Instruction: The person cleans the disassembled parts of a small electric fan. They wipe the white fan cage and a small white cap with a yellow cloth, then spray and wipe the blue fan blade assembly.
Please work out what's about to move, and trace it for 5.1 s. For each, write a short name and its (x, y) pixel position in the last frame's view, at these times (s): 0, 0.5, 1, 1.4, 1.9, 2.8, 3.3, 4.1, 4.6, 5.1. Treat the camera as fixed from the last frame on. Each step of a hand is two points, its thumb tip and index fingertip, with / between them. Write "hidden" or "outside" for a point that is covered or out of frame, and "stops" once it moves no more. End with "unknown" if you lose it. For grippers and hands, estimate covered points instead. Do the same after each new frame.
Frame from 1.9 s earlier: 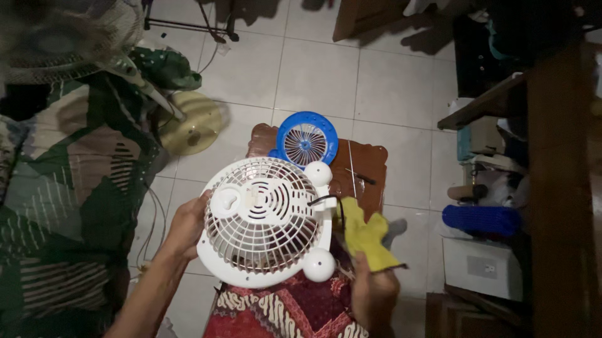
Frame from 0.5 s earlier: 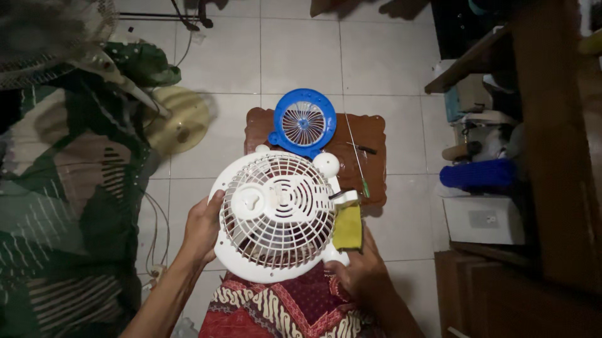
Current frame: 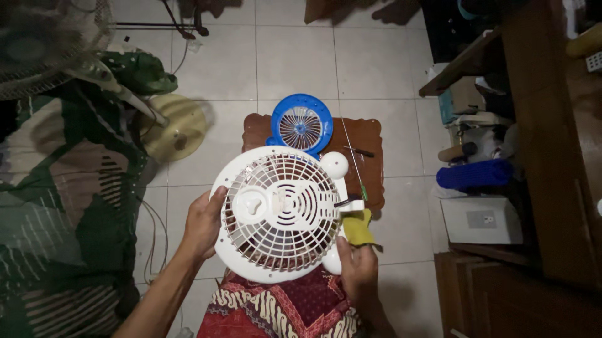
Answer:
yellow and grey cloth: (357, 228) (366, 222) (362, 216) (356, 237) (356, 219) (353, 216) (342, 213) (350, 220) (346, 214) (347, 235)
left hand: (222, 189)/(237, 191) (230, 158)/(240, 158) (320, 164)/(317, 164) (317, 164)/(315, 153) (313, 151)/(312, 146) (307, 148)/(311, 142) (296, 143)/(298, 136) (299, 141)/(301, 135) (290, 138)/(294, 135) (290, 135)/(299, 134)
right hand: (341, 240)/(342, 231) (350, 230)/(351, 216) (350, 231)/(353, 224) (350, 261)/(354, 260) (340, 250)/(354, 233) (338, 243)/(342, 225) (333, 234)/(350, 204) (342, 245)/(340, 218) (336, 225)/(346, 200) (369, 210)/(351, 200)

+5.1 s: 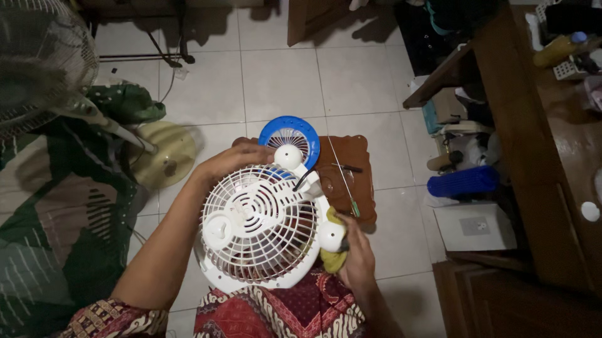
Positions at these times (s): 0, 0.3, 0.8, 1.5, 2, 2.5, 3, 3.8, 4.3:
white fan cage: (261, 225) (261, 225) (260, 224) (261, 227) (262, 219) (262, 224) (266, 220) (271, 223) (283, 225)
yellow and grey cloth: (333, 252) (337, 249) (337, 206) (335, 218) (329, 199) (330, 195) (332, 189) (341, 220) (403, 275)
left hand: (269, 157)/(280, 155) (271, 159)/(279, 157) (264, 156)/(271, 151) (267, 163)/(277, 162) (262, 154)/(262, 161) (251, 164)/(255, 175) (241, 162)/(249, 172) (235, 167)/(243, 182) (244, 168)/(255, 178)
right hand: (353, 226)/(335, 217) (358, 229)/(344, 221) (345, 219)/(340, 206) (322, 263)/(323, 246) (323, 220)/(324, 201) (327, 225)/(324, 214) (327, 266)/(328, 240) (339, 255)/(339, 239) (407, 255)/(403, 248)

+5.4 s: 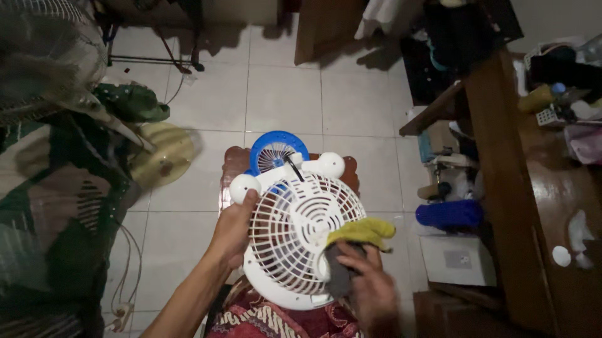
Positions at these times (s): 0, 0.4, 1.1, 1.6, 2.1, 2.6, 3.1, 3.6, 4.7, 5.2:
white fan cage: (301, 235) (292, 241) (301, 218) (308, 220) (311, 218) (316, 218) (321, 225) (318, 246) (321, 242) (314, 247)
yellow and grey cloth: (352, 248) (349, 241) (330, 243) (330, 226) (334, 232) (340, 227) (329, 208) (327, 216) (330, 209) (331, 215)
left hand: (250, 193)/(270, 206) (251, 200)/(264, 196) (283, 205)/(301, 207) (296, 208)/(304, 223) (295, 208)/(302, 219) (295, 205)/(304, 222) (309, 203)/(313, 218) (318, 185)/(310, 154) (314, 187)/(302, 158) (318, 189)/(315, 162)
right hand: (350, 280)/(342, 260) (346, 255)/(347, 242) (302, 271)/(302, 243) (323, 235)/(339, 202) (324, 260)/(333, 238) (339, 244)/(344, 222) (320, 207)/(323, 179) (327, 211)/(339, 188) (334, 199)/(332, 182) (319, 226)/(332, 184)

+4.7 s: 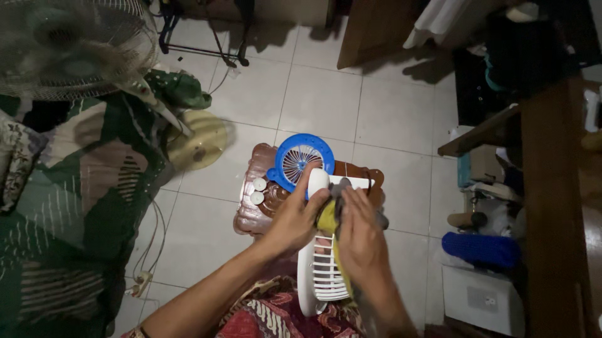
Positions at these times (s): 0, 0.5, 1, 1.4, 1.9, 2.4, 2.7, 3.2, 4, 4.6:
white fan cage: (325, 249) (318, 253) (326, 235) (333, 244) (324, 238) (317, 238) (316, 243) (320, 248) (315, 254) (320, 247)
yellow and grey cloth: (340, 218) (340, 223) (349, 227) (358, 200) (360, 216) (358, 233) (341, 195) (366, 240) (341, 238) (352, 256)
left hand: (326, 193)/(318, 162) (329, 195)/(331, 168) (333, 195)/(330, 163) (338, 211)/(335, 171) (328, 198)/(326, 165) (322, 206)/(318, 167) (317, 207)/(318, 166) (330, 217)/(331, 179) (322, 214)/(323, 179) (325, 202)/(329, 182)
right hand: (346, 207)/(346, 190) (326, 233)/(345, 192) (335, 248)/(345, 224) (366, 220)/(359, 177) (368, 243)/(368, 225) (348, 255)/(360, 227) (342, 211)/(340, 183) (371, 257)/(371, 239) (349, 255)/(346, 236) (331, 274)/(324, 257)

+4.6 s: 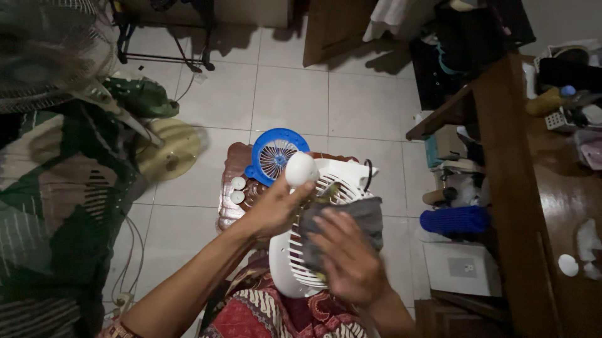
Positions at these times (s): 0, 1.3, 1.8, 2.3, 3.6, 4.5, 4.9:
white fan cage: (310, 228) (316, 259) (327, 249) (317, 224) (289, 203) (301, 207) (295, 227)
yellow and grey cloth: (343, 230) (349, 215) (365, 217) (363, 215) (322, 200) (340, 220) (344, 207)
left hand: (312, 184)/(313, 165) (343, 185)/(336, 173) (307, 224)/(301, 196) (290, 203)/(286, 179) (276, 169)/(279, 148) (279, 168)/(284, 147) (299, 179)/(305, 163)
right hand: (325, 251)/(316, 234) (356, 227)/(348, 206) (377, 234)/(368, 208) (350, 231)/(360, 203) (333, 215)/(321, 197) (356, 244)/(338, 227) (304, 227)/(296, 209)

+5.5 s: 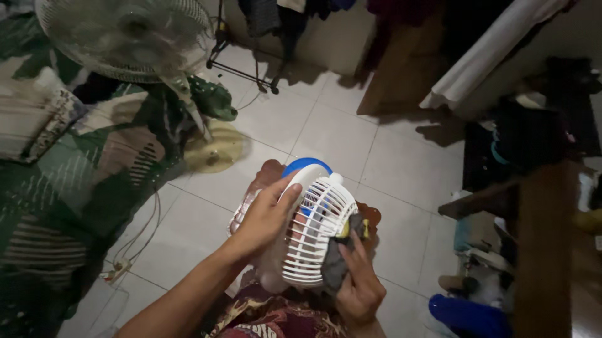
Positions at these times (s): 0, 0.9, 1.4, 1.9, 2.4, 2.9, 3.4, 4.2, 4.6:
white fan cage: (309, 230) (302, 221) (287, 194) (270, 185) (270, 188) (274, 198) (286, 200) (274, 198) (269, 197)
yellow and grey cloth: (343, 252) (340, 217) (314, 210) (285, 212) (296, 202) (303, 216) (311, 255) (299, 251) (292, 267)
left hand: (298, 187)/(306, 179) (272, 186)/(282, 186) (251, 182)/(264, 178) (228, 171)/(246, 169) (231, 166)/(251, 164) (238, 166)/(254, 169) (247, 175)/(265, 176) (258, 202)/(262, 192) (251, 188)/(259, 180)
right hand: (349, 265)/(341, 244) (335, 229)/(337, 213) (304, 232)/(308, 203) (284, 233)/(288, 198) (300, 215)/(303, 187) (308, 234)/(314, 198) (330, 252)/(336, 235) (301, 247)/(315, 235) (318, 260)/(322, 249)

